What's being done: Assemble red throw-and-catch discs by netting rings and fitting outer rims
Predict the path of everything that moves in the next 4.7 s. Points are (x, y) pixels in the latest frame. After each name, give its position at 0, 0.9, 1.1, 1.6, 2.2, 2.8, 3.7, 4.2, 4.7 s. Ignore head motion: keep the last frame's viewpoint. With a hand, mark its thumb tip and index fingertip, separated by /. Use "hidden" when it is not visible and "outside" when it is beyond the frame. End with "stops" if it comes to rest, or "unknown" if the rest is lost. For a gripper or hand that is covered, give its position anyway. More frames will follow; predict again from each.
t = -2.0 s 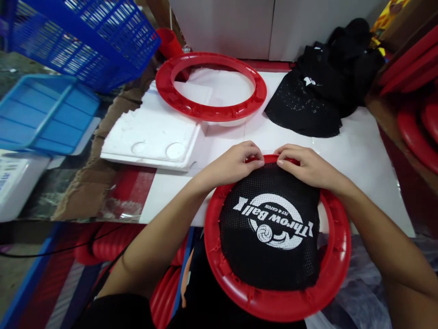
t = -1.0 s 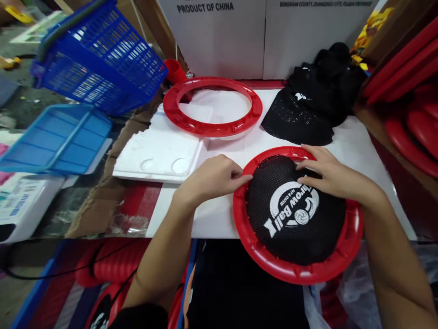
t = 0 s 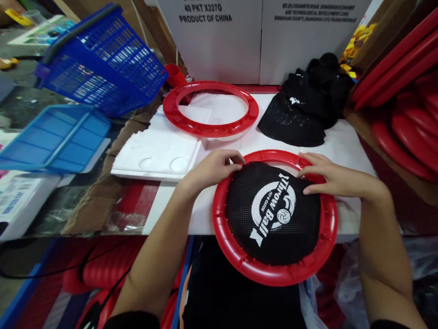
red ring with black Throw Ball net: (274, 216) (271, 217) (271, 216) (273, 214) (272, 229) (273, 229) (274, 238) (276, 245) (276, 246)
left hand: (241, 167)/(245, 168) (246, 166)/(245, 167) (244, 163)/(245, 164) (245, 162)/(246, 163) (259, 182)/(256, 178) (252, 169)/(255, 161) (270, 192)/(266, 179) (263, 178)/(264, 179) (262, 174)/(265, 178)
right hand: (302, 191)/(298, 181) (294, 163)/(297, 167) (294, 161)/(298, 167) (295, 163)/(297, 168) (284, 179)/(283, 178) (282, 166)/(285, 171) (276, 187)/(266, 181) (272, 173)/(273, 179) (275, 174)/(276, 179)

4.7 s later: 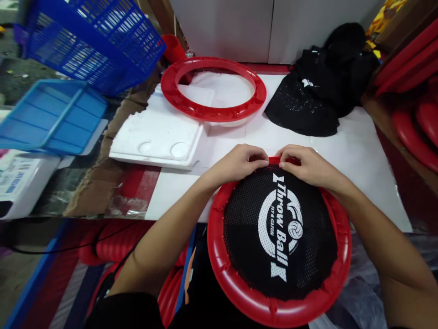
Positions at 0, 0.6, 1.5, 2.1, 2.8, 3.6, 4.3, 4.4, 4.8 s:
red ring with black Throw Ball net: (279, 238) (289, 197) (281, 213) (279, 213) (273, 218) (267, 224) (254, 170) stops
left hand: (268, 163)/(270, 168) (252, 160)/(235, 169) (266, 150)/(266, 154) (264, 149)/(267, 154) (278, 153)/(276, 156) (274, 158)/(277, 152) (264, 226)/(270, 227) (246, 246)/(253, 264) (262, 243)/(265, 250)
right hand: (281, 164)/(283, 170) (305, 172)/(301, 157) (297, 149)/(297, 153) (295, 151)/(295, 156) (291, 152)/(291, 158) (293, 152)/(292, 152) unknown

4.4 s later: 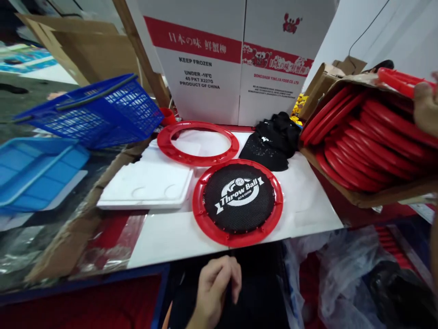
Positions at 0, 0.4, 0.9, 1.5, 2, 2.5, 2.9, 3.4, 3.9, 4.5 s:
red ring with black Throw Ball net: (237, 202) (237, 202) (237, 202) (237, 202) (262, 187) (260, 222) (250, 223) (254, 224) stops
smooth red outer rim: (409, 86) outside (320, 167) (227, 225) (273, 183) (268, 212) (251, 223) (250, 234) (246, 242) (246, 243)
left hand: (238, 257)/(244, 278) (248, 265)/(252, 275) (241, 269)/(240, 273) (211, 276)/(206, 262) (249, 216)/(249, 211) (223, 262)/(239, 234) (235, 279)/(251, 256) (241, 283)/(254, 270) (232, 265)/(249, 237) (225, 269)/(249, 240)
right hand: (415, 86)/(422, 92) (418, 89)/(425, 93) (367, 219)/(339, 215) (257, 277)/(244, 258) (310, 226)/(304, 198) (308, 267)/(295, 253) (286, 277)/(270, 262) (290, 283)/(276, 263) (290, 283)/(274, 252) (289, 289)/(270, 258)

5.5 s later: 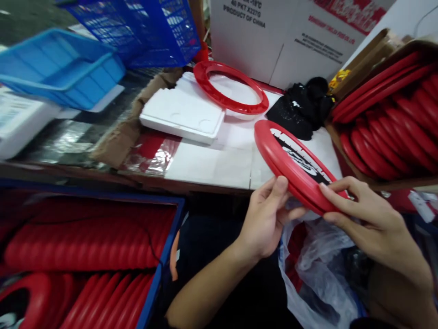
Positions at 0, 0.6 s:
red ring with black Throw Ball net: (298, 170) (308, 168)
smooth red outer rim: (300, 165) (314, 160)
left hand: (287, 176)/(298, 178) (303, 170)/(314, 176)
right hand: (323, 213)/(317, 186) (339, 211)/(338, 185)

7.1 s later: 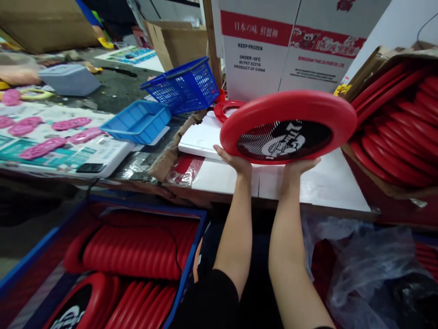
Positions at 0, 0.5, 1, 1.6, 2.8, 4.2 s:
red ring with black Throw Ball net: (287, 133) (280, 171) (268, 230) (234, 238) (163, 265) (207, 217)
smooth red outer rim: (287, 126) (280, 169) (269, 235) (234, 238) (163, 265) (207, 217)

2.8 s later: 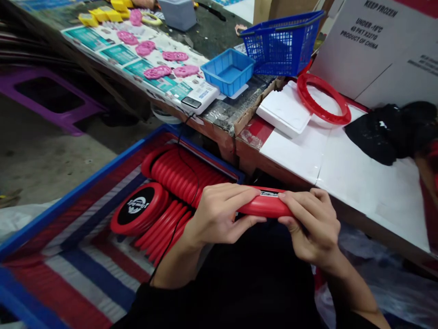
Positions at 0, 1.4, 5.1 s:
red ring with black Throw Ball net: (264, 203) (303, 183) hidden
smooth red outer rim: (264, 203) (303, 183) hidden
left hand: (266, 221)/(263, 196) (299, 194)/(306, 179) unknown
right hand: (284, 216)/(280, 198) (313, 194)/(308, 175) unknown

